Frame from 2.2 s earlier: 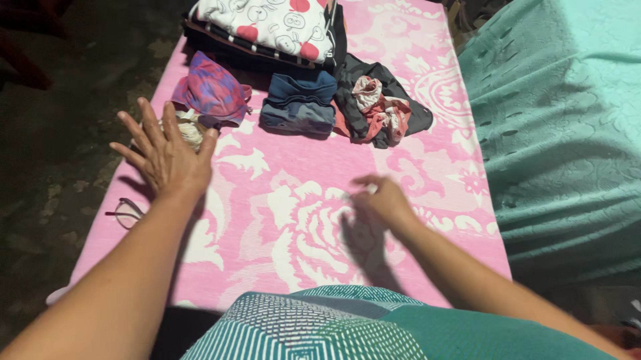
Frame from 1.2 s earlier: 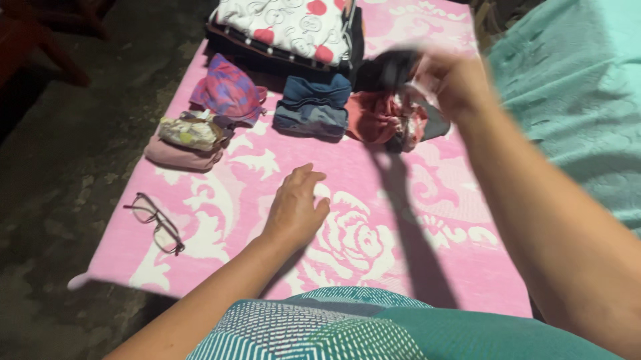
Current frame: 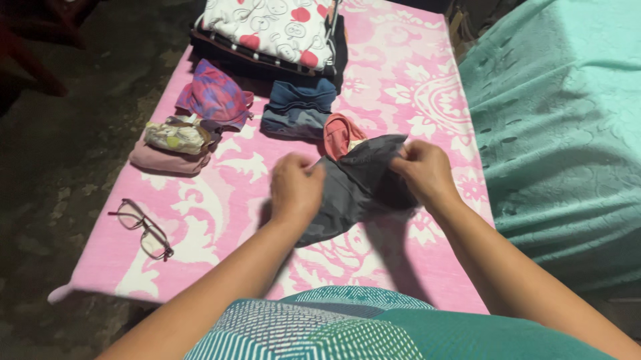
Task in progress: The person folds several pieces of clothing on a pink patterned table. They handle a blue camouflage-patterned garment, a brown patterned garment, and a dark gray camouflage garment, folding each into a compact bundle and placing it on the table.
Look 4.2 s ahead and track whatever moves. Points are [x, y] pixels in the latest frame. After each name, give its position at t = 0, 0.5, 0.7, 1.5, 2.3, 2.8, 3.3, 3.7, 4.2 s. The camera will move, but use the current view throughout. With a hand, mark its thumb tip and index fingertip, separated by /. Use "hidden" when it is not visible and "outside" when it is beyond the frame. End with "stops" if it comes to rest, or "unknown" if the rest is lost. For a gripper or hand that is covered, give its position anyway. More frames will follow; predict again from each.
dark gray camouflage boxer shorts: [356, 185] [287, 180] [282, 189] [307, 188] [349, 186] [346, 201] [352, 196] [366, 178] [364, 180]
coral and white underwear: [344, 136] [344, 136] [374, 161] hidden [394, 143] stops
left hand: [322, 168]/[312, 167] [329, 194]/[322, 152] [320, 206]/[309, 161] [328, 200]/[317, 166] [322, 188]/[312, 164] [311, 245]/[299, 235] [336, 233]/[324, 216] [290, 180]/[283, 178] [280, 145]/[266, 141]
right hand: [391, 164]/[395, 162] [314, 237]/[307, 236] [358, 174]/[358, 170] [409, 139]/[399, 146] [501, 155]/[499, 151] [355, 267]/[363, 243] [333, 249]/[349, 223] [438, 152]/[432, 138] [461, 176]/[458, 152]

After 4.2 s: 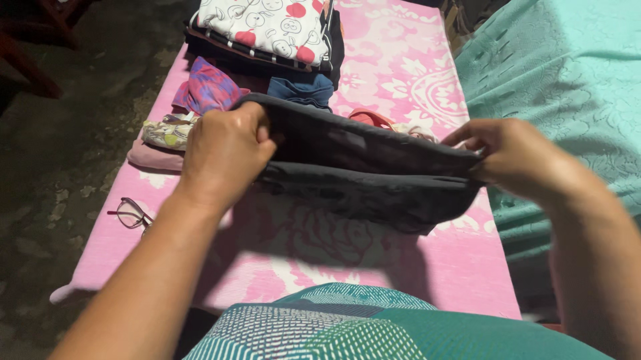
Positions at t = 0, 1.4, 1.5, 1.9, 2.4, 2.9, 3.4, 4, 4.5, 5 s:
dark gray camouflage boxer shorts: [361, 175] [325, 210] [324, 212] [324, 214] [323, 213] [324, 201] stops
left hand: [277, 140]/[263, 136] [240, 263]/[239, 238] [241, 270]/[239, 245] [233, 288]/[258, 254] [242, 258]/[246, 250] [253, 225]/[253, 218] [250, 216]/[252, 217] [255, 228]/[251, 215] [286, 252]/[293, 226] [272, 247]/[286, 225]
right hand: [456, 170]/[454, 147] [414, 286]/[411, 258] [408, 289]/[407, 264] [408, 292]/[405, 266] [403, 287]/[395, 275] [398, 238]/[395, 228] [400, 229]/[400, 243] [392, 241]/[395, 242] [390, 239]/[395, 240] [377, 263]/[374, 233]

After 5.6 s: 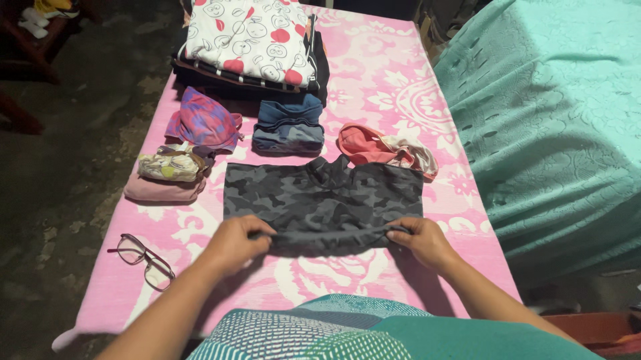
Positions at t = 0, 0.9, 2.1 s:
dark gray camouflage boxer shorts: [322, 207] [311, 199] [325, 198]
left hand: [266, 242]/[270, 236] [301, 245]/[304, 204] [278, 235]/[281, 214]
right hand: [390, 235]/[385, 232] [317, 243]/[323, 206] [393, 245]/[399, 221]

